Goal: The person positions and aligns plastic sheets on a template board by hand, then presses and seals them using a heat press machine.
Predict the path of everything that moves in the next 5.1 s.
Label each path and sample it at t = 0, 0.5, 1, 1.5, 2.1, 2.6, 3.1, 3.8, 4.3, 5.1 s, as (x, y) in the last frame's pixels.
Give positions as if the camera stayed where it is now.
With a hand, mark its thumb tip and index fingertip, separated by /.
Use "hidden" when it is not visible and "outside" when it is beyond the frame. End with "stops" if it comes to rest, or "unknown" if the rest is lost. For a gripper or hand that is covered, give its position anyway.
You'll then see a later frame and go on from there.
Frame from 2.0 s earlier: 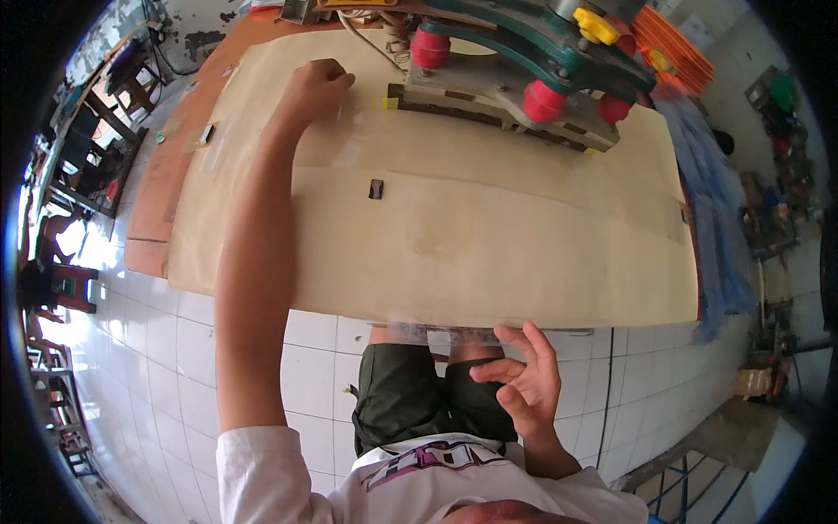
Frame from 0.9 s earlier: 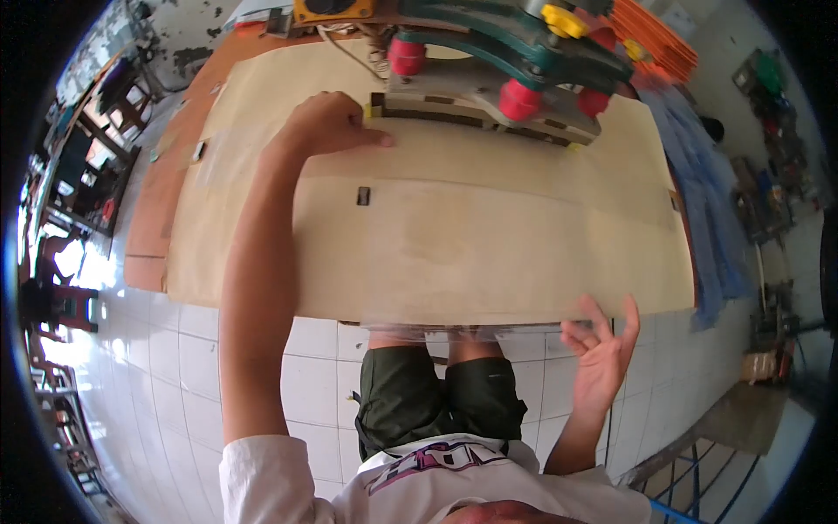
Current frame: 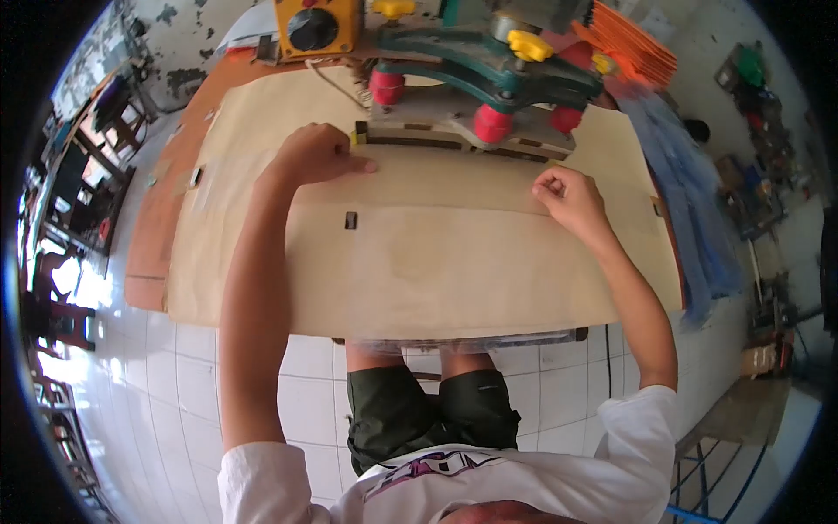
right hand: (537, 189)/(540, 188) (537, 187)/(540, 188) (537, 187)/(539, 188) (539, 187)/(538, 188) (544, 185)/(540, 178) (542, 186)/(537, 181) (542, 183)/(537, 178) (544, 183)/(545, 172) stops

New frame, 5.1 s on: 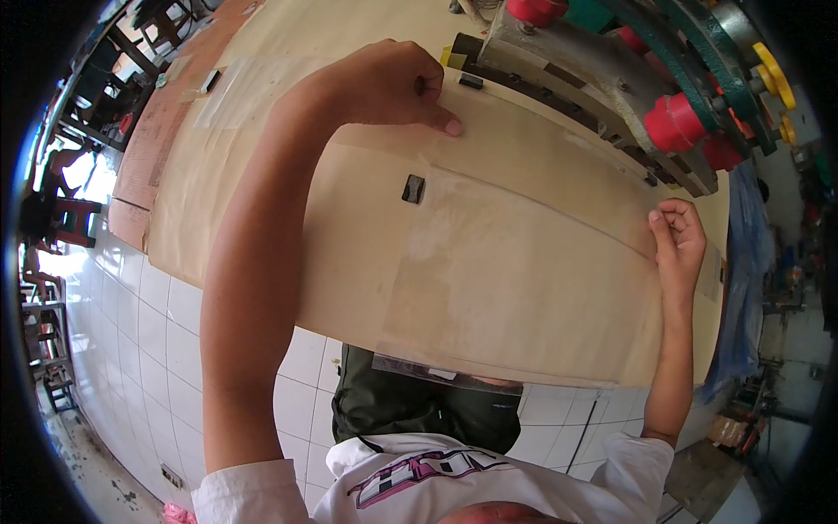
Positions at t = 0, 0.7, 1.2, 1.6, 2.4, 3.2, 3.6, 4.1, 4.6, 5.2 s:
clear plastic sheet: (533, 249) (542, 260) (546, 262) (547, 263) (545, 261) (543, 258) (550, 254) stops

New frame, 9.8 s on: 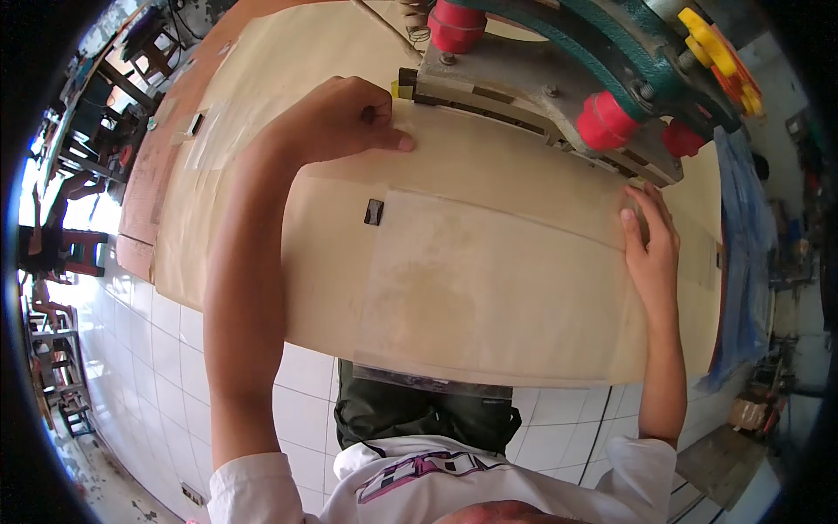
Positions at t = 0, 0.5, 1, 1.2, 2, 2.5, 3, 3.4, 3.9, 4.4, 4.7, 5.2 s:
clear plastic sheet: (504, 249) (504, 249) (504, 248) (504, 248) (504, 249) (505, 249) (506, 250) (506, 250) (507, 252) (507, 252) (507, 252) (517, 259)
left hand: (402, 141)/(360, 131) (405, 143)/(365, 137) (404, 141)/(366, 136) (404, 142)/(362, 138) (414, 144)/(367, 139) (394, 139)/(365, 137) (421, 146)/(361, 141) (431, 140)/(357, 146) (424, 144)/(388, 149) (417, 135)/(380, 141) (418, 133)/(375, 138) (396, 126)/(368, 124)
right hand: (630, 210)/(631, 190) (628, 212)/(631, 189) (626, 211)/(631, 190) (626, 211)/(631, 190) (623, 214)/(632, 189) (624, 213)/(632, 189) (623, 214)/(632, 188) (625, 215)/(633, 189) (624, 215)/(632, 190) (626, 214)/(633, 190) (626, 216)/(635, 191) (641, 225)/(651, 198)

